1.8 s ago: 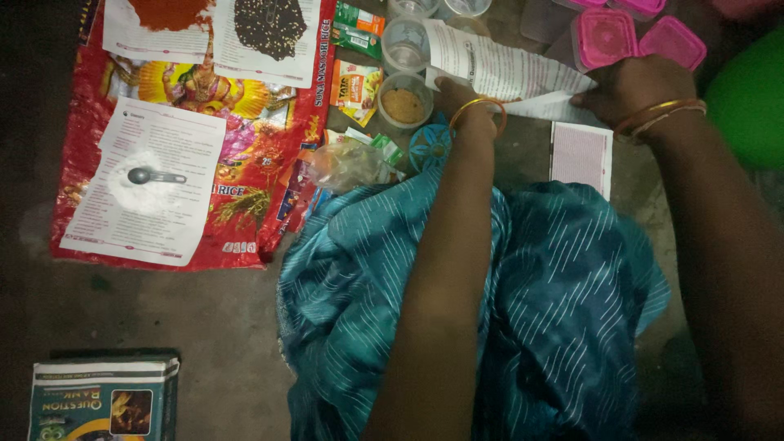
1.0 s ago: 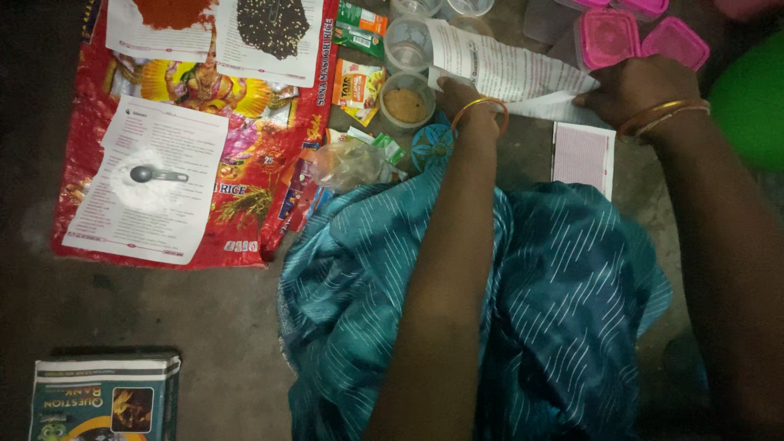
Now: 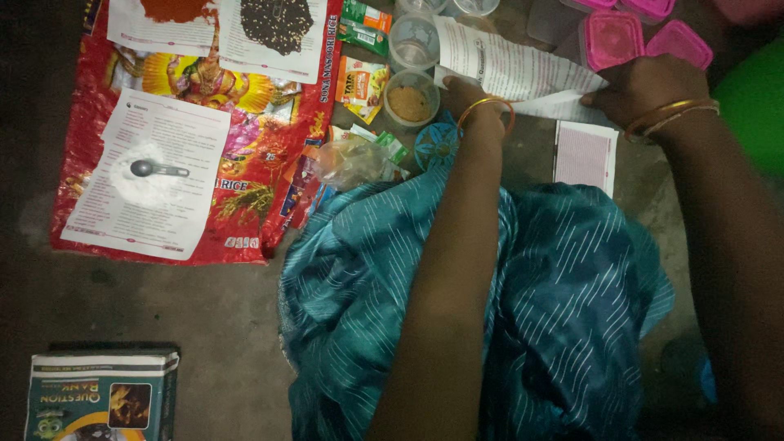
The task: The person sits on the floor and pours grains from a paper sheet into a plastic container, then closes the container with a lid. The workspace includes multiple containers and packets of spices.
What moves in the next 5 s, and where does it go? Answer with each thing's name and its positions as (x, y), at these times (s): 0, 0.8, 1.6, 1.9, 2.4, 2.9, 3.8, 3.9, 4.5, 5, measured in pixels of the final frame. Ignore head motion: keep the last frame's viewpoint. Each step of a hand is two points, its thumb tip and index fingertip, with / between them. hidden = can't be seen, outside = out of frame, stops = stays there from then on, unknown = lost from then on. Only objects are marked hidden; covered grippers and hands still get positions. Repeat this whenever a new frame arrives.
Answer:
printed white paper sheet: (514, 70) (515, 70) (515, 68) (514, 67) (510, 71) (490, 72) (458, 75) (462, 74) (484, 60) (507, 59)
left hand: (446, 80)/(458, 84) (447, 81)/(457, 81) (445, 82)/(467, 83) (443, 84)/(461, 85) (436, 86)/(442, 99) (453, 89)/(457, 115) (498, 115)/(480, 108) (501, 118)/(488, 106) (465, 87)/(467, 95) (465, 67)/(451, 67)
right hand: (586, 102)/(607, 89) (585, 100)/(608, 88) (584, 101)/(609, 93) (582, 99)/(604, 86) (578, 100)/(596, 91) (563, 85)/(581, 81) (524, 62)/(524, 52) (519, 64)/(525, 57) (536, 68)/(567, 77) (568, 54)/(581, 58)

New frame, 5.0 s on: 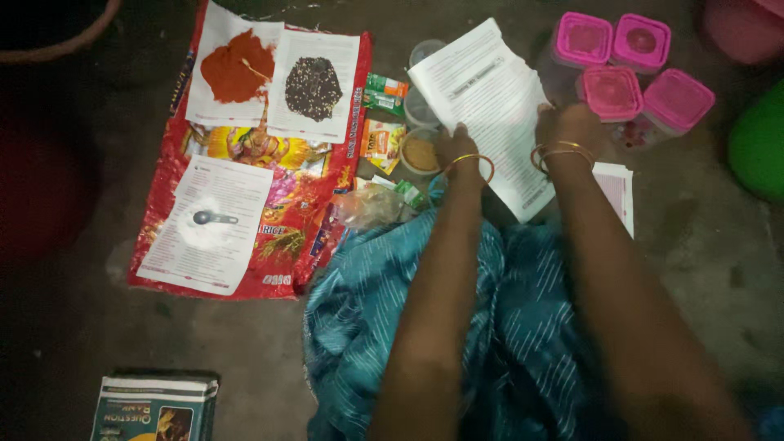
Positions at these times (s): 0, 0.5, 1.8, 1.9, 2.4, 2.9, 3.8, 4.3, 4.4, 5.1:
printed white paper sheet: (492, 113) (504, 92) (520, 141) (523, 144) (536, 170) (536, 186) (493, 127) (504, 123) (511, 117) (523, 101)
left hand: (460, 122)/(449, 122) (455, 117)/(452, 110) (446, 135)/(450, 129) (440, 131)/(445, 127) (483, 128)/(476, 112) (530, 141)/(524, 130) (453, 118)/(460, 119) (465, 114)/(469, 121) stops
right hand: (540, 106)/(555, 108) (566, 117)/(571, 125) (571, 121)/(575, 114) (582, 123)/(582, 115) (582, 104)/(564, 106) (565, 114)/(548, 110) (548, 107)/(576, 85) (539, 109)/(554, 107) (551, 104)/(564, 101) (572, 90)/(579, 89)

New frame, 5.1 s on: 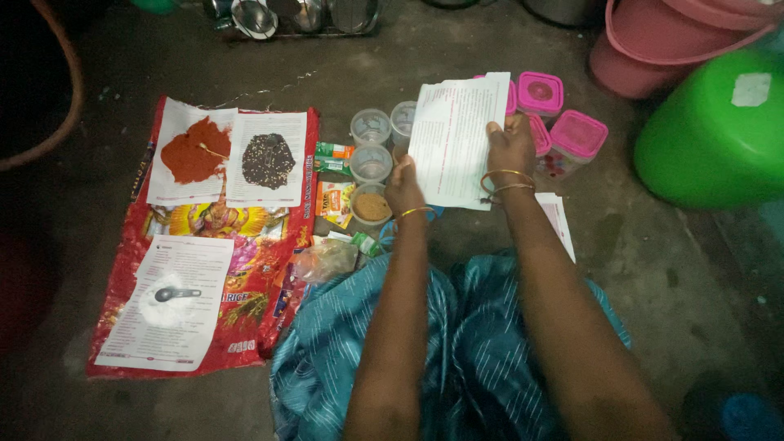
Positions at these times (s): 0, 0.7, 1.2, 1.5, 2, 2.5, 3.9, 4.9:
printed white paper sheet: (456, 142) (457, 164) (441, 158) (445, 153) (451, 158) (453, 187) (457, 172) (462, 178)
left hand: (410, 162)/(413, 163) (424, 158)/(424, 153) (406, 160)/(407, 160) (405, 160)/(414, 163) (435, 164)/(429, 159) (444, 181)/(449, 167) (395, 166)/(385, 164) (420, 171)/(420, 165)
right hand: (491, 128)/(498, 127) (485, 139)/(482, 137) (472, 154)/(480, 157) (482, 150)/(491, 158) (451, 159)/(457, 112) (459, 170)/(456, 165) (516, 140)/(524, 141) (497, 155)/(494, 152)

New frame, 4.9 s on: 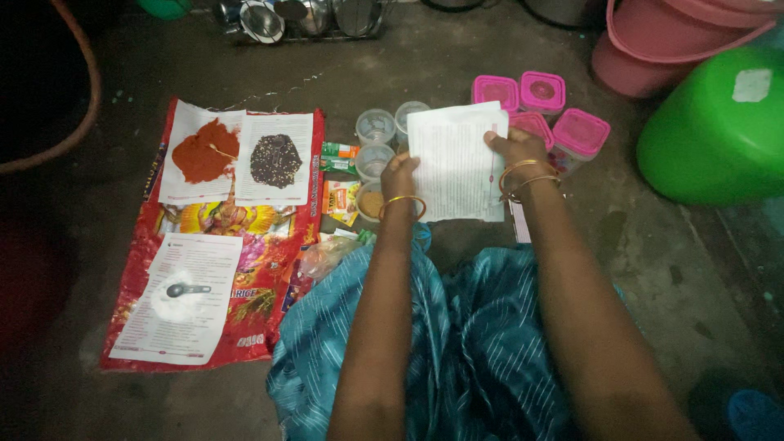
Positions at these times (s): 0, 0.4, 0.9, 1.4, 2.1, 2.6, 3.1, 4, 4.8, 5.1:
printed white paper sheet: (457, 163) (454, 166) (445, 169) (463, 196) (472, 185) (462, 146) (450, 161) (455, 176) (460, 191) (479, 169)
left hand: (416, 159)/(417, 153) (424, 149)/(414, 147) (425, 148)/(419, 149) (458, 161)/(449, 160) (456, 165)/(449, 162) (417, 146)/(419, 149) (411, 142)/(414, 141) (424, 148)/(423, 145) (453, 164)/(448, 162) (449, 166)/(446, 169)
right hand: (489, 138)/(487, 136) (480, 139)/(483, 145) (472, 137)/(492, 113) (461, 149)/(465, 145) (491, 127)/(498, 127) (506, 114)/(500, 128) (486, 129)/(487, 141) (486, 134)/(482, 133) (460, 147)/(462, 146) (511, 125)/(516, 124)

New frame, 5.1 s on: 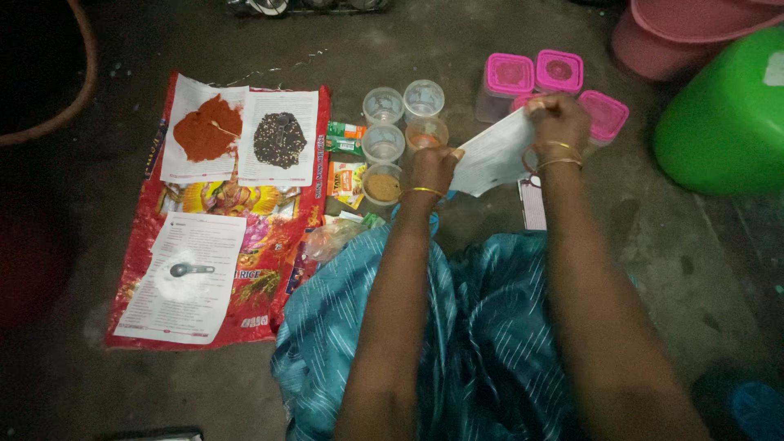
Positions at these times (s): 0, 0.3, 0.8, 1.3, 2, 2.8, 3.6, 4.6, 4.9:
printed white paper sheet: (492, 153) (490, 153) (475, 161) (445, 146) (474, 126) (527, 147) (552, 202) (542, 201) (543, 201)
left hand: (462, 149)/(458, 152) (445, 149)/(438, 150) (424, 138)/(420, 137) (426, 138)/(441, 164) (456, 119)/(447, 124) (490, 153)/(490, 153) (506, 191)/(497, 209) (491, 202)/(485, 204) (491, 201)/(485, 202)
right hand: (529, 107)/(535, 106) (537, 101)/(543, 105) (521, 109)/(526, 110) (471, 147)/(470, 137) (504, 127)/(504, 136) (561, 166)/(561, 163) (579, 221)/(582, 235) (558, 214)/(580, 219) (527, 222)/(547, 204)

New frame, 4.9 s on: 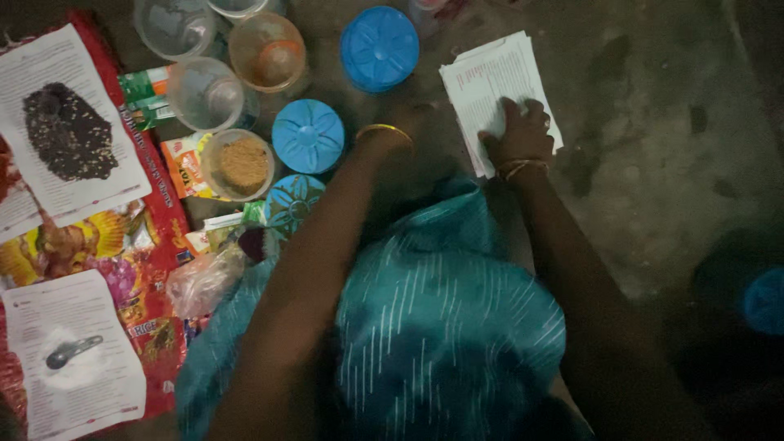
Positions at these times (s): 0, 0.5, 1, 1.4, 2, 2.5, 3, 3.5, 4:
printed white paper sheet: (500, 103) (520, 116) stops
left hand: (432, 109)/(428, 105) (418, 127)/(429, 100) (356, 33)/(353, 31) (230, 19)/(245, 37) (209, 91)/(224, 97) (296, 104)/(290, 101) (277, 112)/(278, 115) (266, 115)/(269, 115) (252, 103)/(249, 98)
right hand: (482, 136)/(509, 98) (470, 87)/(483, 76) (421, 4)/(415, 16) (342, 12)/(339, 14) (318, 81)/(316, 68) (273, 127)/(284, 121) (274, 138)/(281, 127) (281, 119)/(293, 109) (281, 109)/(284, 96)

